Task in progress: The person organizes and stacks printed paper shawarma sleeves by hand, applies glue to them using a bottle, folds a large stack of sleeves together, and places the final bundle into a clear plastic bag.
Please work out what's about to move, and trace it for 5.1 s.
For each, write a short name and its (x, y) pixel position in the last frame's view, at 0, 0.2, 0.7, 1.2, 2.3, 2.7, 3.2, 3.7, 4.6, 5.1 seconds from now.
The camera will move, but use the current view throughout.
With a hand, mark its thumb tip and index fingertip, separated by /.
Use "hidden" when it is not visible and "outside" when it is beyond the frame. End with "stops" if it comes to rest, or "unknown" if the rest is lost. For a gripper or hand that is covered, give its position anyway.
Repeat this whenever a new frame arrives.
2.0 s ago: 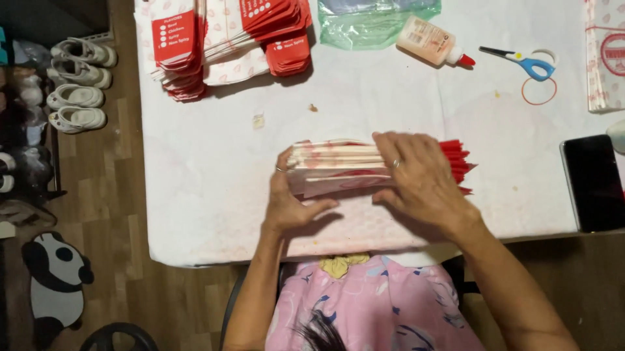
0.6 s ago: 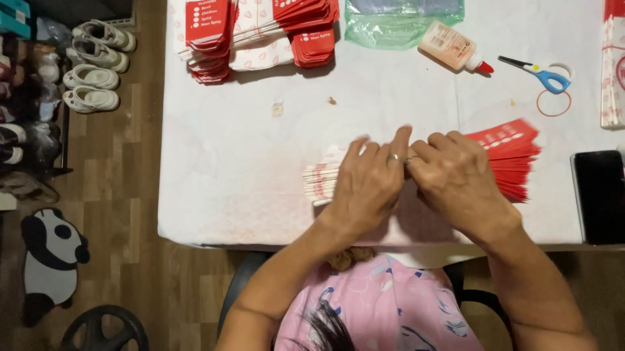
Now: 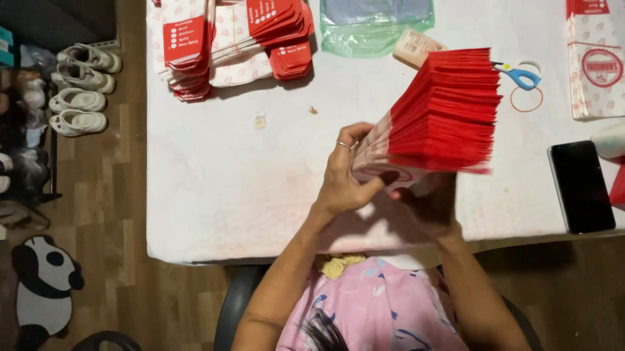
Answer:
stack of red and white paper shawarma sleeves: (420, 132) (415, 129) (415, 164) (409, 127) (414, 162) (412, 159) (412, 159) (413, 149) (410, 150) (412, 136)
left hand: (394, 175)/(372, 132) (409, 173)/(380, 113) (413, 180)/(387, 139) (432, 183)/(356, 93) (417, 185)/(372, 118) (413, 182)/(372, 117) (416, 184)/(377, 113) (413, 178)/(376, 111) (417, 173)/(376, 106) (422, 181)/(374, 105)
right hand: (377, 194)/(415, 143) (376, 198)/(411, 146) (383, 203)/(415, 141) (395, 213)/(421, 134) (454, 108)/(462, 84) (474, 72)/(467, 92) (451, 96)/(429, 101) (489, 141)/(474, 72) (461, 107)/(432, 109) (466, 213)/(467, 79)

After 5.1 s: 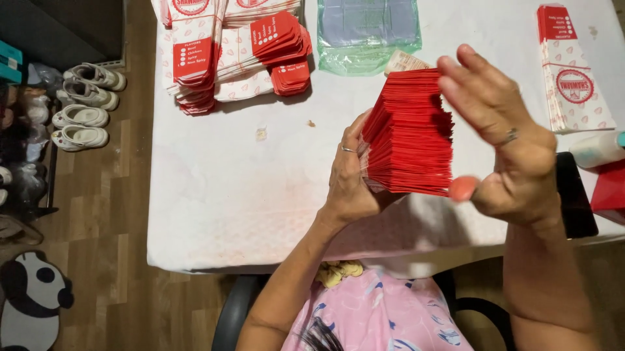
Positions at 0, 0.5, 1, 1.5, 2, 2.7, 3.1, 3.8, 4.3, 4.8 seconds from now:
right hand: (450, 201)/(447, 85) (463, 102)/(476, 108) (468, 122)/(490, 111) (488, 133)/(520, 91) (500, 104)/(496, 102) (476, 146)/(511, 70) (433, 203)/(456, 117) (459, 147)/(472, 144) (445, 149)/(450, 145) (457, 137)/(457, 136)

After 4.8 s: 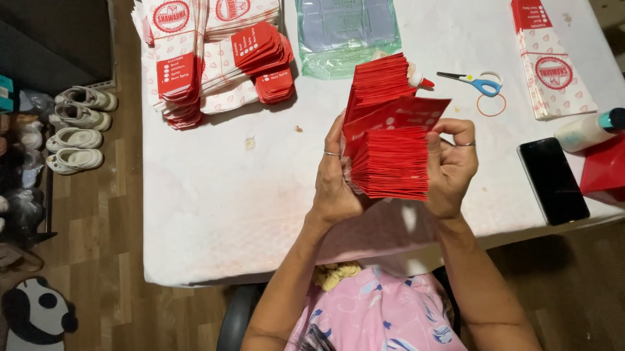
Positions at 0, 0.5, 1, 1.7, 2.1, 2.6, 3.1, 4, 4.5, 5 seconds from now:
stack of red and white paper shawarma sleeves: (386, 138) (384, 127) (383, 122) (389, 132) (392, 134) (388, 142) (398, 139) (398, 138) (392, 142) (386, 155)
left hand: (403, 190)/(349, 113) (395, 185)/(345, 130) (391, 176)/(356, 137) (397, 178)/(339, 109) (394, 174)/(358, 114) (398, 180)/(356, 117) (405, 200)/(360, 106) (383, 162)/(354, 107) (386, 167)/(373, 137) (383, 171)/(373, 151)
right hand: (437, 132)/(437, 130) (430, 125)/(433, 118) (409, 127)/(413, 119) (416, 172)/(432, 82) (394, 215)/(443, 100) (386, 229)/(424, 97) (418, 204)/(454, 85) (372, 160)/(406, 127) (374, 162)/(384, 159) (392, 167)/(407, 159)

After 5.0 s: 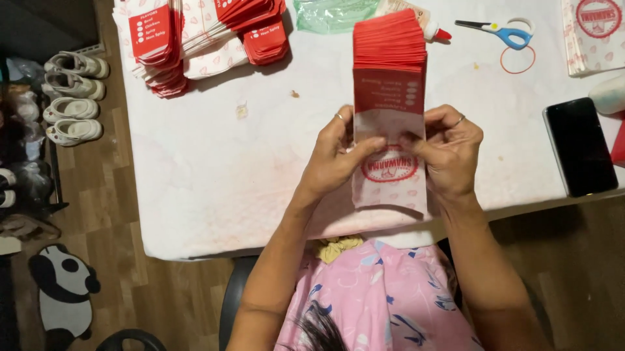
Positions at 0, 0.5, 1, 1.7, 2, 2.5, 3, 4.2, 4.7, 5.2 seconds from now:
stack of red and white paper shawarma sleeves: (390, 122) (379, 137) (395, 117) (400, 118) (397, 117) (387, 113) (362, 114) (412, 94) (387, 100) (391, 99)
left hand: (385, 141)/(374, 117) (388, 145)/(367, 122) (398, 147)/(387, 128) (394, 144)/(394, 125) (393, 142)/(393, 125) (380, 133)/(381, 126) (344, 122)/(345, 125) (372, 147)/(362, 108) (376, 152)/(345, 95) (384, 157)/(339, 95)
right hand: (396, 135)/(414, 125) (397, 149)/(410, 139) (385, 163)/(404, 135) (395, 163)/(409, 133) (389, 163)/(405, 127) (392, 144)/(397, 117) (494, 107)/(517, 83) (406, 145)/(440, 102) (380, 165)/(387, 113) (375, 166)/(389, 130)

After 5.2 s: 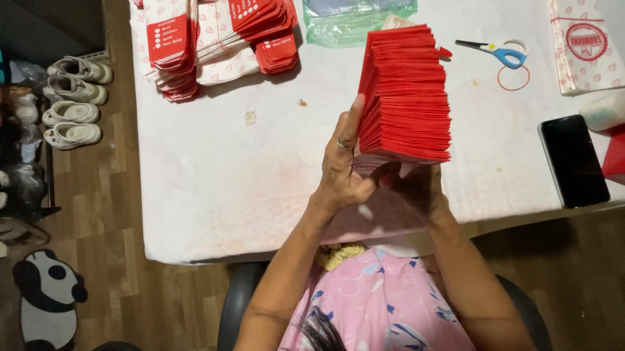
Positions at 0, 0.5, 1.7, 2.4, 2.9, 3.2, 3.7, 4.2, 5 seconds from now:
stack of red and white paper shawarma sleeves: (400, 109) (405, 112) (382, 105) (393, 138) (395, 144) (376, 164) (375, 152) (386, 166) (387, 162)
left hand: (394, 162)/(357, 102) (390, 159)/(362, 109) (376, 144)/(357, 141) (381, 186)/(372, 170) (385, 192)/(375, 177) (368, 129)/(358, 123) (352, 128)/(345, 108) (333, 188)/(322, 132) (336, 182)/(339, 143)
right hand: (382, 174)/(395, 140) (378, 157)/(391, 132) (396, 148)/(398, 132) (403, 162)/(396, 165) (418, 200)/(415, 194) (410, 219)/(406, 215) (418, 200)/(421, 172) (450, 158)/(435, 161) (396, 191)/(408, 138)

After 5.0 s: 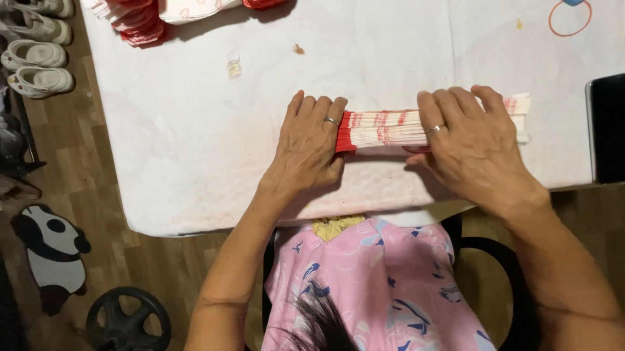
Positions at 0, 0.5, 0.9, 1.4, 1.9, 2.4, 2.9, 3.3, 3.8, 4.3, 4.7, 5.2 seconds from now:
stack of red and white paper shawarma sleeves: (400, 130) (401, 132) (404, 136) (417, 138) (421, 95) (456, 56) (437, 67) (440, 61) (434, 71) (517, 37) (480, 83) (517, 81)
left hand: (338, 152)/(342, 104) (337, 156)/(341, 106) (332, 154)/(345, 109) (325, 153)/(314, 124) (387, 146)/(318, 13) (410, 106)/(408, 52) (400, 118)/(397, 60) (414, 121)/(396, 51) (404, 120)/(394, 59) (461, 94)/(451, 70) (488, 93)/(464, 63) outside
right hand: (407, 164)/(429, 100) (384, 170)/(393, 83) (393, 136)/(405, 138) (444, 146)/(424, 139) (465, 123)/(455, 112) (425, 112)/(449, 69) (417, 133)/(488, 23) (470, 130)/(494, 120) (453, 198)/outside (478, 95)/(507, 52) (488, 99)/(494, 71) (538, 69)/(541, 49)

